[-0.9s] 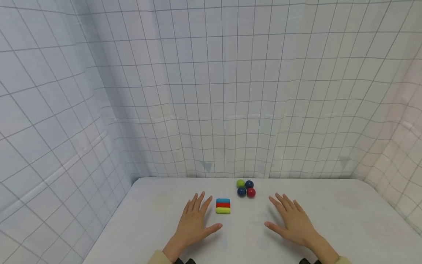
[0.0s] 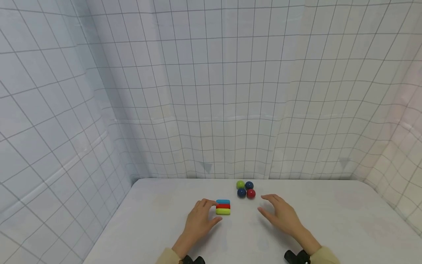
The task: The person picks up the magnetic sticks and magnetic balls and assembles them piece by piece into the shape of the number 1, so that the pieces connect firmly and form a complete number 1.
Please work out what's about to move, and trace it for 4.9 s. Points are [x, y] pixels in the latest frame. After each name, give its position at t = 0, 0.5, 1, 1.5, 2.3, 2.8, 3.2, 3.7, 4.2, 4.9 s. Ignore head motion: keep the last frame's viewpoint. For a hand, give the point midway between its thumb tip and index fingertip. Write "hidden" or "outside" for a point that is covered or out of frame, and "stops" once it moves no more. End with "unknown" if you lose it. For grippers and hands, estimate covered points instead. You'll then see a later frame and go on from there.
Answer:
yellow magnetic stick: [223, 212] [223, 212] [223, 212] [223, 212] [224, 211] [224, 212] [224, 212] [224, 213] [227, 214] [232, 215]
left hand: [213, 211] [216, 210] [217, 211] [219, 211] [219, 212] [218, 213] [218, 214] [219, 215] [221, 217] [227, 217]
right hand: [253, 203] [248, 198] [245, 195] [243, 194] [243, 193] [243, 194] [243, 194] [245, 195] [247, 196] [248, 198]

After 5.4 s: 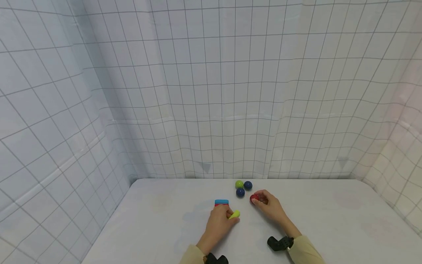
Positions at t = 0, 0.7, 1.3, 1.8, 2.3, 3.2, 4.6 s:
yellow magnetic stick: [234, 216] [237, 215] [241, 215] [242, 213] [244, 212] [246, 209] [248, 208]
left hand: [229, 217] [232, 216] [236, 216] [237, 215] [238, 213] [241, 210] [242, 208]

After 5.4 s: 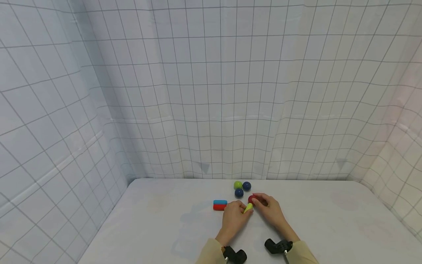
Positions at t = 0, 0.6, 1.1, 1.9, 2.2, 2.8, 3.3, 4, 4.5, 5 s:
left hand: [242, 209] [243, 209] [244, 209] [238, 201] [236, 197] [234, 191] stops

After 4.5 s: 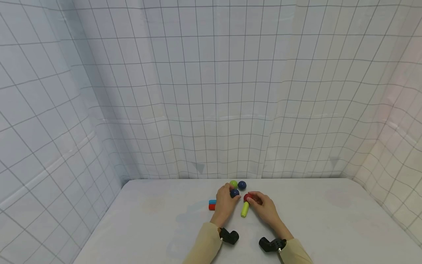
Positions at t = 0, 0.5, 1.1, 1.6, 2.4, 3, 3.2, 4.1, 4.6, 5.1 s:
dark blue magnetic ball: [235, 193] [234, 194] [234, 197] [235, 200] [235, 208] [234, 212] [235, 212] stops
left hand: [230, 192] [230, 193] [229, 197] [230, 200] [230, 208] [229, 212] [229, 212] [229, 215] stops

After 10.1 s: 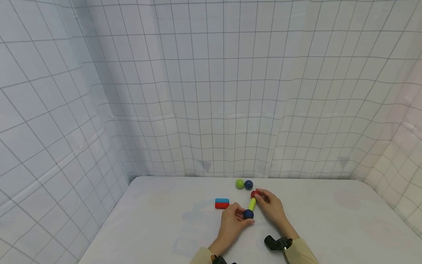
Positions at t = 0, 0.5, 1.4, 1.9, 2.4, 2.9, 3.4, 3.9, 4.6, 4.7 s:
right hand: [249, 192] [253, 194] [248, 209] [245, 212] stops

